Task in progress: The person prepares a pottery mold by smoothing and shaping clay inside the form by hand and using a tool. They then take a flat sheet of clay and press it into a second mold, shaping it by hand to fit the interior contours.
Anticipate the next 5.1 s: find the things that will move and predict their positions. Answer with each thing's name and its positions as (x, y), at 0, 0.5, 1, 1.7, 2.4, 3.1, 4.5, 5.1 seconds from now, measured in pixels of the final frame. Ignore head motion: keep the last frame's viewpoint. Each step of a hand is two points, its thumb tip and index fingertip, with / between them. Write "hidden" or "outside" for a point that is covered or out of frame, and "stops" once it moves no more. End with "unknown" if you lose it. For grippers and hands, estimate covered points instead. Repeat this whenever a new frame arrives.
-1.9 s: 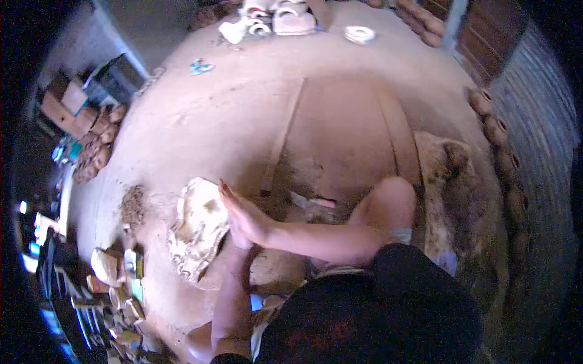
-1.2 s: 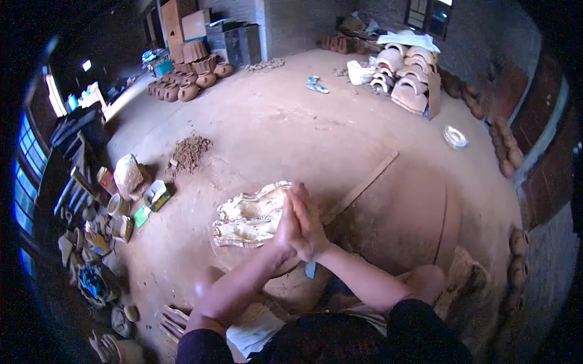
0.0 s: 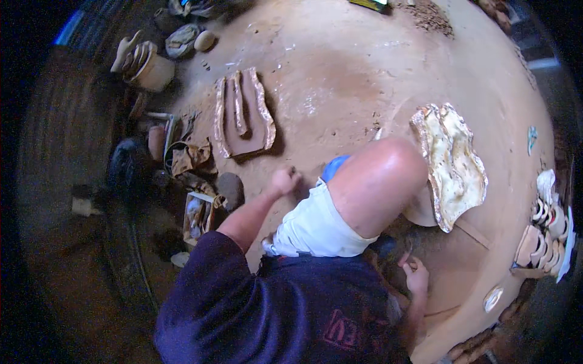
tan and gray cloth pouch: (229, 191) (228, 183) (299, 76) (517, 248) (516, 203) (514, 215) (498, 199) (488, 202)
left hand: (297, 178)/(292, 175) (237, 188)/(227, 180) (296, 93)/(304, 74) (525, 247)/(525, 235) (519, 193)/(519, 186) (514, 196)/(513, 191) (514, 200)/(505, 196) (509, 171)/(500, 168)
right hand: (406, 266)/(415, 258) (407, 254)/(418, 244) (420, 236)/(438, 218) (512, 250)/(517, 237) (508, 207)/(518, 202) (521, 216)/(518, 214) (499, 222)/(508, 215) (494, 227)/(496, 201)

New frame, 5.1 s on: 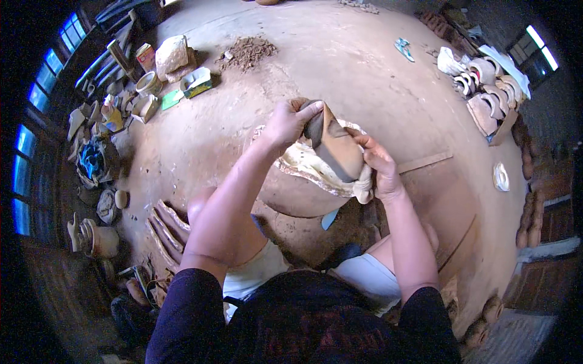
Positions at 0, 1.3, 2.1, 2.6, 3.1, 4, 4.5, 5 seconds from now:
white plaster mold: (310, 166) (310, 166) (296, 156) (316, 155) (314, 149) (312, 159) (311, 160) (306, 164)
tan and gray cloth pouch: (334, 147) (322, 132) (281, 113) (285, 143) (307, 162) (331, 196) (343, 147) (321, 152)
left hand: (325, 107)/(325, 113) (294, 122)/(311, 129) (266, 157)/(255, 153) (269, 149)/(256, 143) (281, 160)/(273, 149) (294, 163)/(271, 149) (294, 168)/(270, 146) (287, 169)/(267, 143)
right hand: (361, 156)/(351, 135) (318, 125)/(324, 99) (278, 129)/(279, 104) (296, 152)/(289, 132) (321, 171)/(317, 154) (343, 196)/(350, 183) (344, 168)/(344, 150) (327, 159)/(326, 141)

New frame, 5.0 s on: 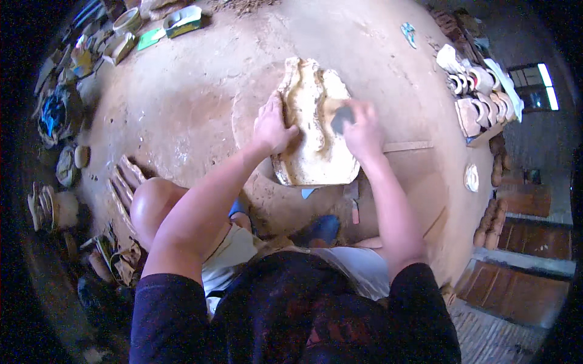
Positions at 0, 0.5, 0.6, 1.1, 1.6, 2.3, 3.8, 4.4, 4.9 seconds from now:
white plaster mold: (314, 126) (315, 126) (312, 125) (312, 126) (312, 126) (319, 123) (319, 125) (321, 126) (332, 137)
tan and gray cloth pouch: (339, 116) (335, 89) (343, 83) (332, 82) (349, 118) (345, 170) (354, 88) (344, 61) (246, 89)
left hand: (294, 127)/(274, 92) (293, 125)/(277, 88) (292, 124)/(276, 88) (291, 123)/(276, 87) (291, 123)/(277, 88) (296, 123)/(274, 96) (289, 116)/(275, 96) (290, 113)/(279, 94) (231, 67)/(230, 68)
right hand: (345, 126)/(348, 106) (348, 94)/(356, 83) (350, 88)/(356, 74) (343, 85)/(347, 75) (356, 138)/(354, 120) (354, 187)/(355, 172) (347, 93)/(358, 92) (344, 59)/(352, 56) (313, 89)/(318, 66)

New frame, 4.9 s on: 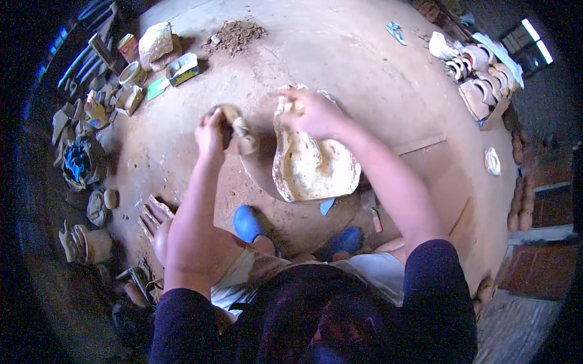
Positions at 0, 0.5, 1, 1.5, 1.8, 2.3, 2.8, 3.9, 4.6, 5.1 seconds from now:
white plaster mold: (314, 153) (317, 146) (315, 96) (330, 78) (315, 130) (304, 139) (273, 131) (290, 142) (261, 136) (258, 131)
tan and gray cloth pouch: (234, 127) (195, 179) (195, 179) (195, 179) (195, 179) (195, 179) (195, 179) hidden hidden hidden
light blue scraper: (327, 207) (327, 207) (327, 207) (327, 207) (327, 207) (327, 207) (327, 207) (327, 207) (416, 214) (457, 235)
left hand: (218, 111)/(219, 111) (272, 128)/(261, 136) (284, 105)/(274, 108) (286, 86)/(270, 92) (283, 119)/(273, 126) (282, 132)/(272, 134) (251, 125)/(250, 129) (269, 137)/(263, 142) (252, 128)/(253, 134) (249, 123)/(252, 128)
right hand: (285, 115)/(287, 93) (338, 135)/(342, 141) (346, 99)/(355, 100) (365, 90)/(376, 90) (338, 116)/(343, 112) (327, 129)/(332, 128) (342, 95)/(350, 94) (346, 218)/(349, 217) (415, 221)/(413, 218) (453, 242)/(453, 239)

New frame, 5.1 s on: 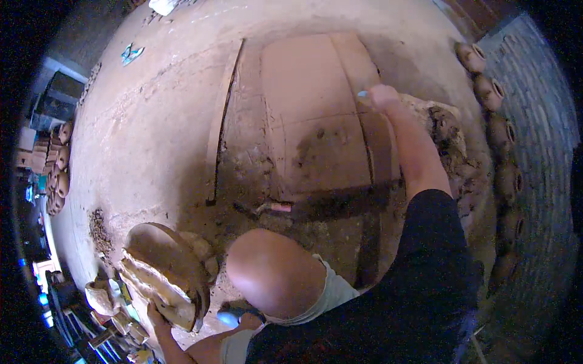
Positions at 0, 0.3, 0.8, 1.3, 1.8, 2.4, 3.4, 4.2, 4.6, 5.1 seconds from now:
white plaster mold: (159, 289) (160, 288) (159, 288) (159, 289) (161, 287) (160, 291) (170, 274) (164, 286) (163, 287) (155, 308)
light blue scraper: (363, 94) (357, 95) (356, 92) (355, 93) (339, 115) (319, 144) stops
rectangular clay sheet: (381, 146) (381, 146) (381, 146) (381, 146) (381, 146) (381, 146) (392, 130) (367, 169) (360, 132) (173, 246)
left hand: (151, 297)/(157, 292) (152, 300)/(158, 295) (151, 299)/(156, 294) (151, 297)/(157, 294) (153, 297)/(158, 293) (153, 299)/(161, 294) (169, 293)/(175, 283) (177, 294)/(181, 282) (183, 293)/(187, 283) (184, 291)/(193, 282)
right hand: (372, 98)/(369, 94) (362, 96)/(363, 94) (364, 93)/(363, 93) (367, 95)/(362, 91) (400, 97)/(401, 92) (367, 134)/(383, 128) (385, 162)/(387, 161) (394, 136)/(397, 133) (384, 90)/(383, 82) (199, 151)/(188, 123)

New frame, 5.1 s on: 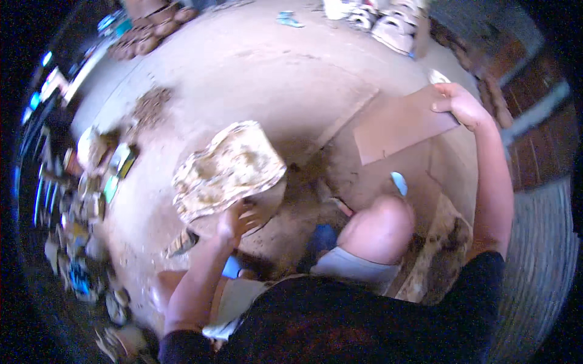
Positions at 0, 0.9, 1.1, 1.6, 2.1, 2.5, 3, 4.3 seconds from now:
white plaster mold: (228, 173) (203, 177) (190, 189) (166, 187) (166, 187) (166, 187) (166, 187) (170, 161)
rectangular clay sheet: (404, 125) (231, 126) (211, 163) (220, 197) (229, 189) (223, 182) (226, 184) (233, 173)
round turntable: (255, 205) (255, 205) (255, 205) (255, 205) (255, 205) (255, 205) (255, 205) (247, 194)
left hand: (237, 198)/(249, 200) (217, 208)/(219, 205) (211, 210)/(217, 211) (190, 207)/(192, 203) (195, 213)/(189, 208) (181, 198)/(178, 191) (185, 196)/(182, 192) (188, 176)/(187, 172)
right hand: (437, 107)/(428, 93) (233, 103)/(228, 92) (200, 150)/(199, 137) (223, 163)/(233, 153) (263, 158)/(272, 152) (259, 156)/(263, 151) (267, 164)/(273, 159) (255, 78)/(243, 102)

